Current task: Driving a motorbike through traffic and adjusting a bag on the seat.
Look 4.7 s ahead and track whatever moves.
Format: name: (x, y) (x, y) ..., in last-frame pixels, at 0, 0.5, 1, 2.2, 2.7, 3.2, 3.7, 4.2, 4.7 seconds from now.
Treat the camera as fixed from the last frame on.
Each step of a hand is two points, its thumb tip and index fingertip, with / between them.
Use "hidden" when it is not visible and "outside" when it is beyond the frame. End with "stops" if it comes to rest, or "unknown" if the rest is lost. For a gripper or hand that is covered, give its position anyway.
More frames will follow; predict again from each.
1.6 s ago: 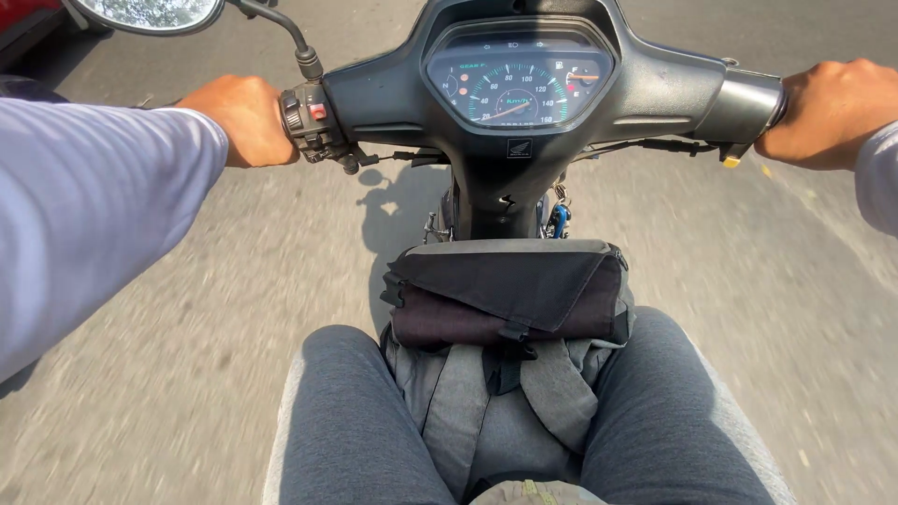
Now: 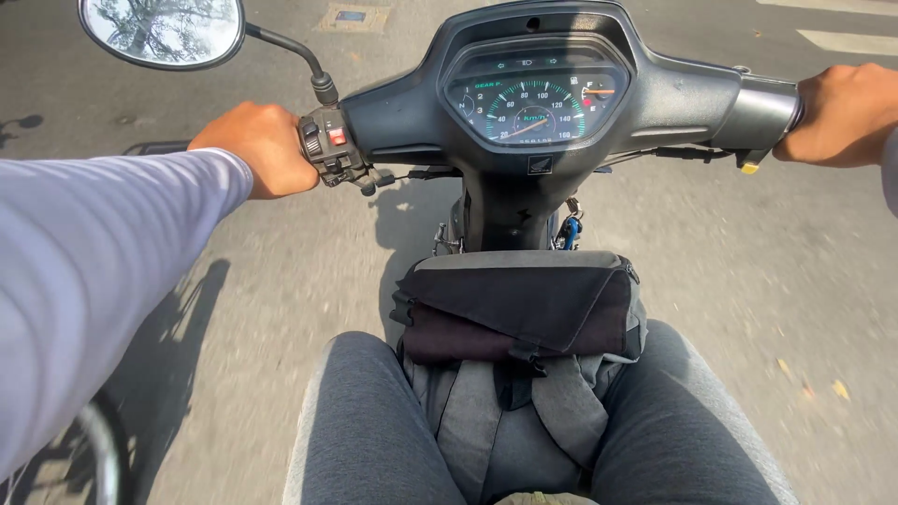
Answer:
left hand: (312, 170)/(289, 166) (307, 169)/(285, 164) (292, 166)/(284, 159) (288, 166)/(283, 157) (289, 161)/(282, 149) (286, 158)/(277, 151) (290, 166)/(284, 149) (295, 162)/(281, 152) (292, 159)/(280, 150)

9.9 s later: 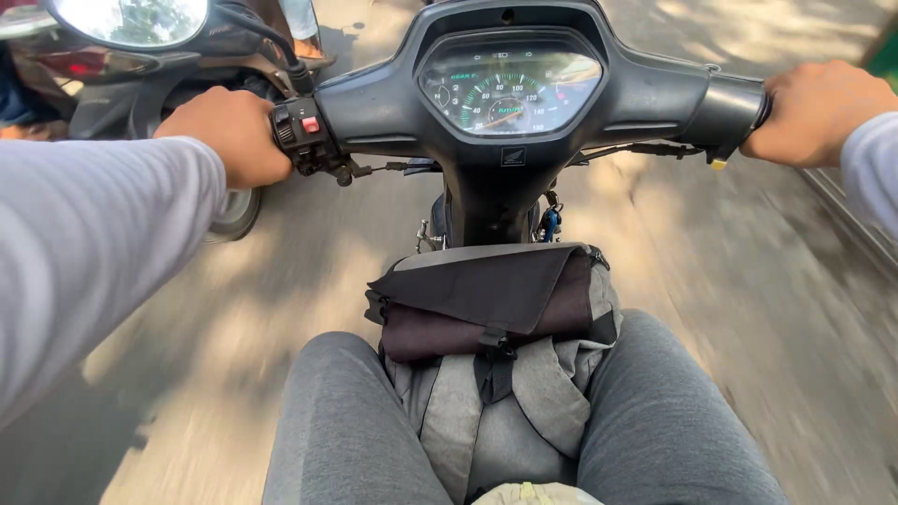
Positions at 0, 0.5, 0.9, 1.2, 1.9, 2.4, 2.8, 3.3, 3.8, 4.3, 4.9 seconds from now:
left hand: (266, 167)/(265, 154) (269, 174)/(268, 155) (267, 174)/(268, 153) (273, 181)/(270, 158) (275, 185)/(268, 162) (268, 170)/(258, 154) (264, 173)/(256, 150) (267, 177)/(267, 161) (263, 183)/(258, 162) (267, 180)/(269, 164) (271, 181)/(271, 156)
right hand: (755, 152)/(774, 123) (752, 153)/(773, 129) (758, 149)/(774, 125) (756, 147)/(773, 127) (749, 151)/(773, 135) (751, 165)/(772, 142) (758, 163)/(780, 141) (753, 154)/(775, 131) (753, 163)/(773, 144) (767, 161)/(775, 138) (752, 155)/(774, 132)

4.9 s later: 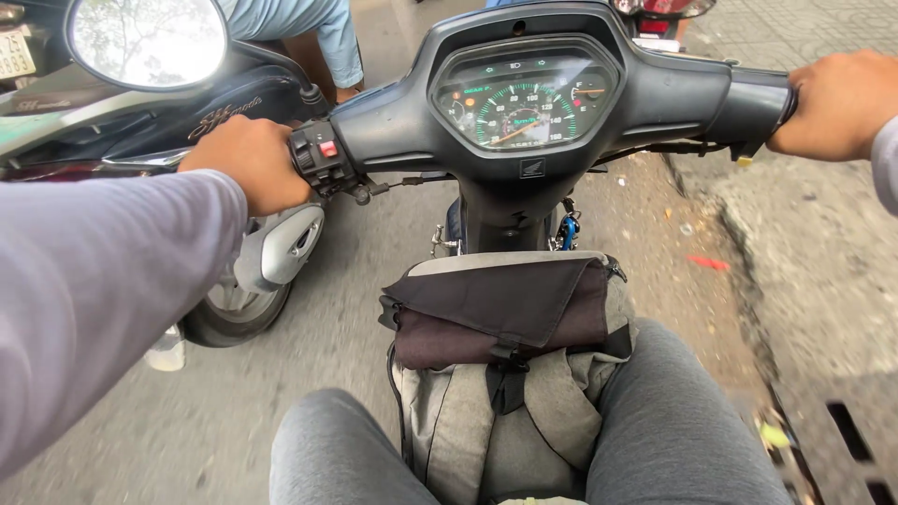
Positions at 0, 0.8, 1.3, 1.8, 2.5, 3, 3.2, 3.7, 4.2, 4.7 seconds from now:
black Honda motorbike: (532, 168) (497, 179) (554, 170) (550, 165) (505, 176) (480, 172) (488, 171) (512, 170) (515, 163) (507, 168)
left hand: (285, 189)/(284, 163) (280, 174)/(267, 164) (323, 211)/(307, 206) (313, 214)/(297, 207) (271, 172)/(268, 154) (253, 145)/(252, 134) (260, 155)/(255, 139) (267, 172)/(271, 155) (278, 171)/(279, 155) (275, 171)/(273, 165)
right hand: (784, 142)/(808, 117) (788, 166)/(786, 146) (821, 114)/(810, 93) unknown

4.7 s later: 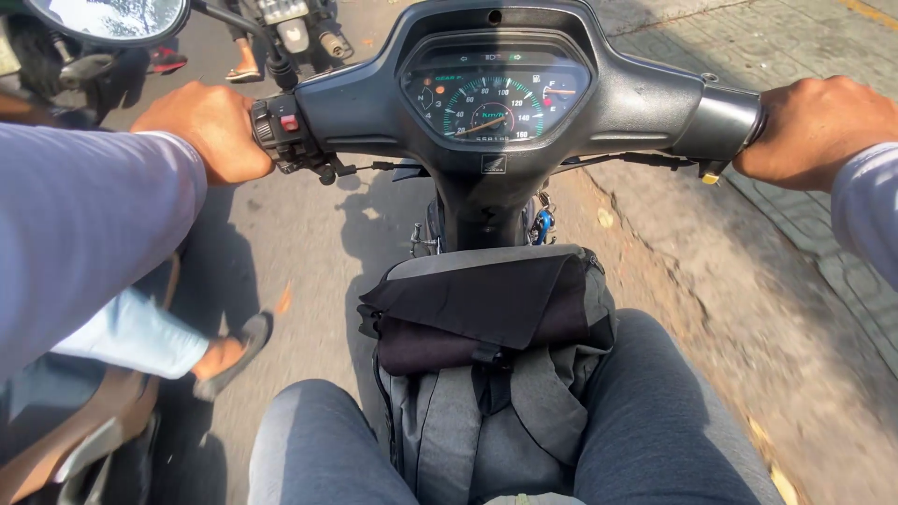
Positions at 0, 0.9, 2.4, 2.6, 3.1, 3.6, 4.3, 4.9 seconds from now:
black Honda motorbike: (494, 164) (523, 161) (538, 168) (530, 166) (505, 166) (504, 164) (515, 158) (520, 164)
left hand: (245, 159)/(242, 153) (256, 180)/(258, 170) (273, 190)/(280, 193) (286, 197)/(278, 192) (252, 167)/(248, 163) (246, 165)/(245, 161) (263, 172)/(255, 172) (263, 179)/(252, 160)
right hand: (752, 158)/(776, 136) (764, 138)/(779, 106) (768, 131)/(796, 113) (769, 137)/(786, 118) (759, 159)/(777, 130) (759, 153)/(772, 125) (756, 135)/(758, 116) (752, 142)/(764, 123)

